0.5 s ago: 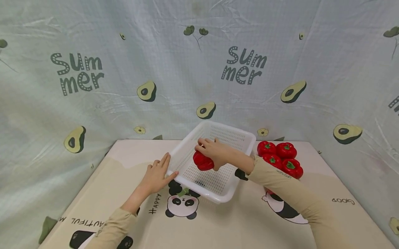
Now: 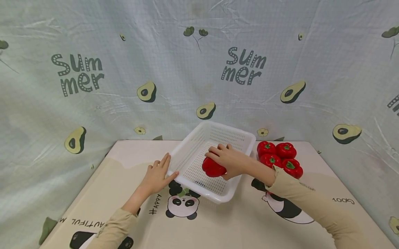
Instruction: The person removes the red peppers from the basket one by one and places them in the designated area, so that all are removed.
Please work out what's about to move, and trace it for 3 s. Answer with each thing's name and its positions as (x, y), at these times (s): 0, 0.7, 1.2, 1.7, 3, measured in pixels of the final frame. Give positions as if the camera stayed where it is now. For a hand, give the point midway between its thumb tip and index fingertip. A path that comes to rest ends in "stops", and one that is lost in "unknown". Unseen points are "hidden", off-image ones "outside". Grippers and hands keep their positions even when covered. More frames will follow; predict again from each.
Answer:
red bell pepper: (214, 166) (231, 167) (248, 173) (275, 177) (301, 182)
right hand: (212, 167) (227, 170) (243, 175) (269, 179) (296, 182)

